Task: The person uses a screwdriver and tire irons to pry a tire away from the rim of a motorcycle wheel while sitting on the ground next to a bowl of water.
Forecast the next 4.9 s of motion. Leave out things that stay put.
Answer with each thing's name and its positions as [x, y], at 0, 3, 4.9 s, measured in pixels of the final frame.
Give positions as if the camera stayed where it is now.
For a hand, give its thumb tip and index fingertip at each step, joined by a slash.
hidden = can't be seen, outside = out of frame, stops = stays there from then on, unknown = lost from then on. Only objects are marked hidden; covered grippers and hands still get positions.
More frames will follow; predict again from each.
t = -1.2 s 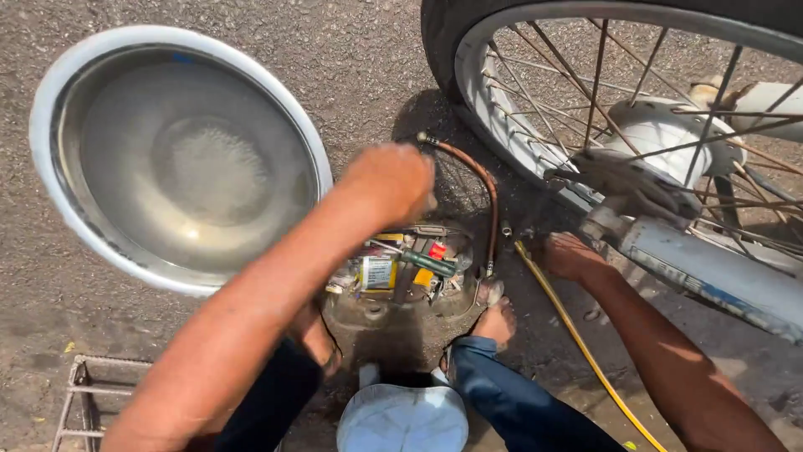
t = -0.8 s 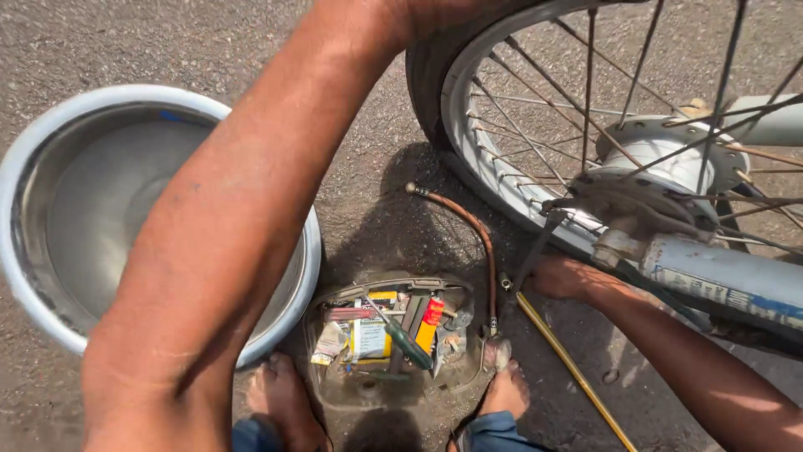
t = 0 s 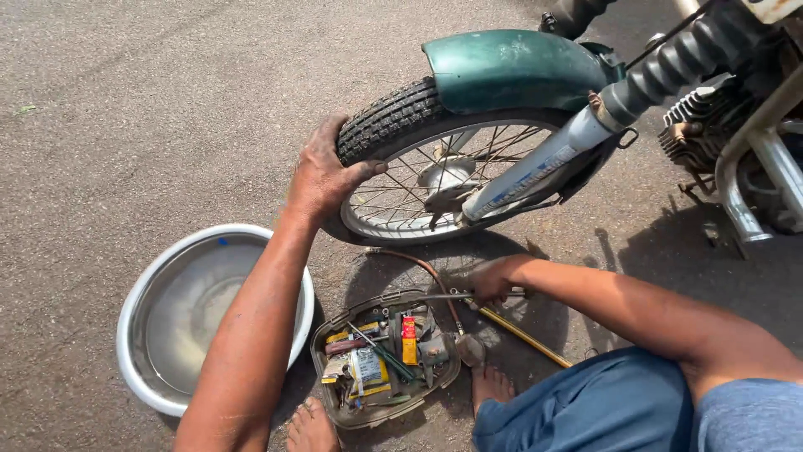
dark steel tire iron: [462, 296] [558, 317] [558, 317]
left hand: [385, 173]/[345, 117] [416, 203]/[378, 160] unknown

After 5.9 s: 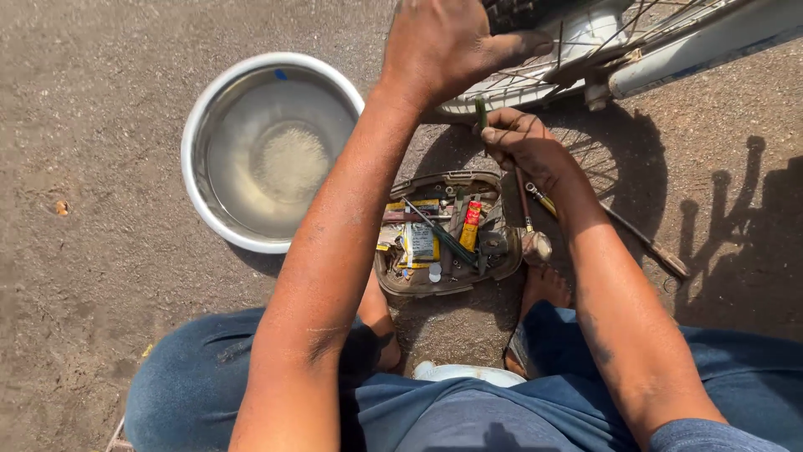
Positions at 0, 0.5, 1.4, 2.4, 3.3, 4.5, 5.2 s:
motorcycle front wheel with black tire: hidden [634, 34] [634, 31] [504, 85] [502, 104] [574, 103] [564, 110]
small dark green valve tool: [481, 117] [511, 78] [541, 68] hidden hidden hidden hidden
right hand: [485, 138]/[484, 131] [530, 68]/[517, 69] [533, 67]/[527, 66] [519, 101]/[524, 104] [524, 88]/[517, 85] [573, 107]/[543, 83] [559, 99]/[530, 91]

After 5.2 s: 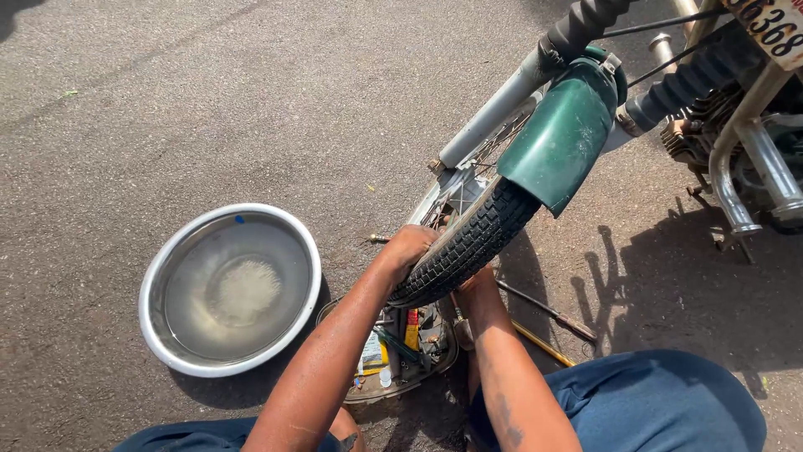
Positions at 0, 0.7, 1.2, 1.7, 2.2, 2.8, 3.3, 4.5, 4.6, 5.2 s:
motorcycle front wheel with black tire: [470, 226] [470, 223] [471, 223] [469, 226] [471, 227] [470, 224] [470, 224] [473, 227] [471, 221] [455, 155]
left hand: [439, 238]/[447, 243] [441, 241]/[447, 245] [439, 242]/[445, 247] [442, 246]/[448, 248] [441, 245]/[447, 249] [441, 243]/[446, 250] [442, 243]/[447, 249] [445, 209]/[440, 217] [448, 201]/[442, 207] [423, 194]/[410, 130]
right hand: [465, 219]/[447, 216] [467, 229]/[447, 221] [471, 232]/[448, 219] [471, 240]/[448, 221] [468, 231]/[443, 219] [464, 232]/[446, 222] [466, 226]/[449, 217] [468, 227]/[455, 229] [472, 226]/[458, 228] [498, 259]/[495, 261]

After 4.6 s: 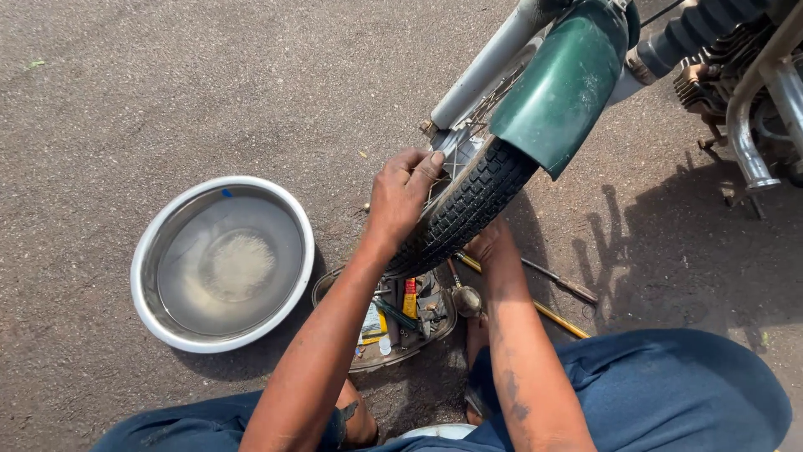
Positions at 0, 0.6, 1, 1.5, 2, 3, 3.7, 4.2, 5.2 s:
motorcycle front wheel with black tire: [467, 182] [447, 108] [442, 94] [447, 120] [430, 130] [428, 142] [441, 152] [456, 136] [444, 140]
small dark green valve tool: hidden [493, 239] [516, 233] [531, 245] stops
left hand: [440, 160]/[434, 168] [414, 154]/[397, 81] [388, 79]/[357, 48] [413, 114]/[378, 50] [426, 111]/[388, 45] [396, 102]/[394, 78] [363, 195]/[332, 184] [454, 119]/[415, 66] [453, 117]/[415, 67]
right hand: [469, 187]/[454, 190] [497, 221]/[494, 223] [523, 218]/[520, 218] [452, 142]/[460, 124] [467, 97]/[469, 91] [452, 92]/[454, 87] [443, 181]/[445, 173] [484, 120]/[481, 101] [485, 82]/[466, 80]

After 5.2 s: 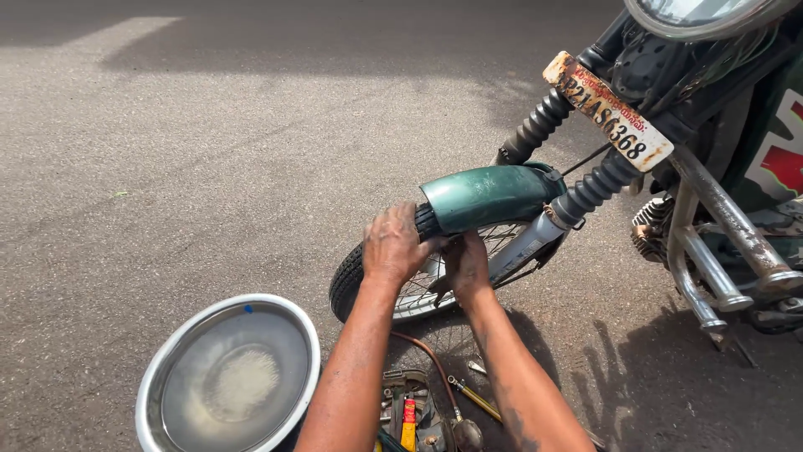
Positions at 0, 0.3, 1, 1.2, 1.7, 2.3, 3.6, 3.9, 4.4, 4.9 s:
left hand: [439, 245]/[410, 207] [405, 286]/[369, 239] [398, 280]/[367, 251] [400, 275]/[368, 256] [369, 301]/[339, 277] [392, 274]/[352, 229] [396, 288]/[360, 255] [383, 288]/[350, 272] [406, 259]/[373, 215] [412, 250]/[377, 230]
right hand: [466, 221]/[451, 219] [421, 281]/[434, 265] [410, 266]/[414, 251] [410, 262]/[413, 252] [418, 282]/[427, 270] [429, 256]/[423, 242] [413, 266]/[428, 248] [396, 297]/[417, 273] [430, 248]/[428, 237] [424, 232]/[419, 235]

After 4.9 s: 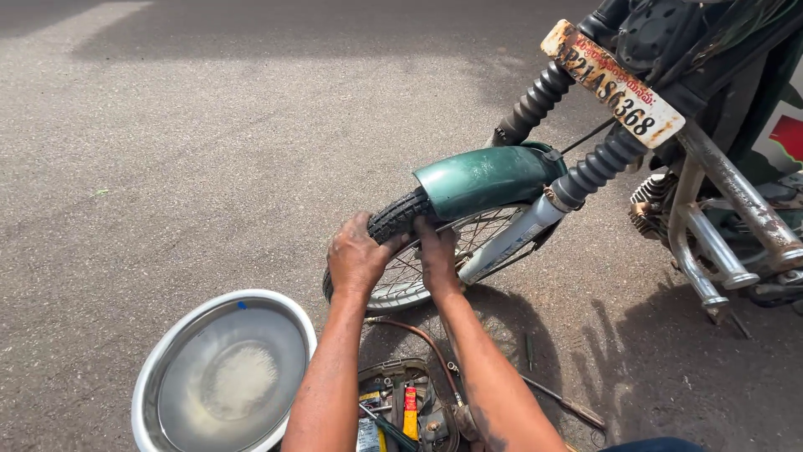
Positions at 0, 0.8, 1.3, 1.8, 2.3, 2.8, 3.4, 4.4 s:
motorcycle front wheel with black tire: [433, 245] [445, 259] [435, 275] [413, 240] [442, 243] [423, 236] [429, 248] [425, 240]
left hand: [410, 239]/[372, 221] [426, 249]/[390, 228] [475, 233]/[449, 209] [403, 208]/[369, 188] [372, 268]/[339, 245] [406, 239]/[361, 199] [402, 241]/[362, 220] [395, 252]/[350, 211]
right hand: [420, 219]/[415, 223] [426, 271]/[447, 245] [442, 222]/[446, 224] [433, 195]/[434, 204] [447, 251]/[462, 233] [421, 232]/[421, 212] [411, 223]/[409, 214] [423, 231]/[416, 230]

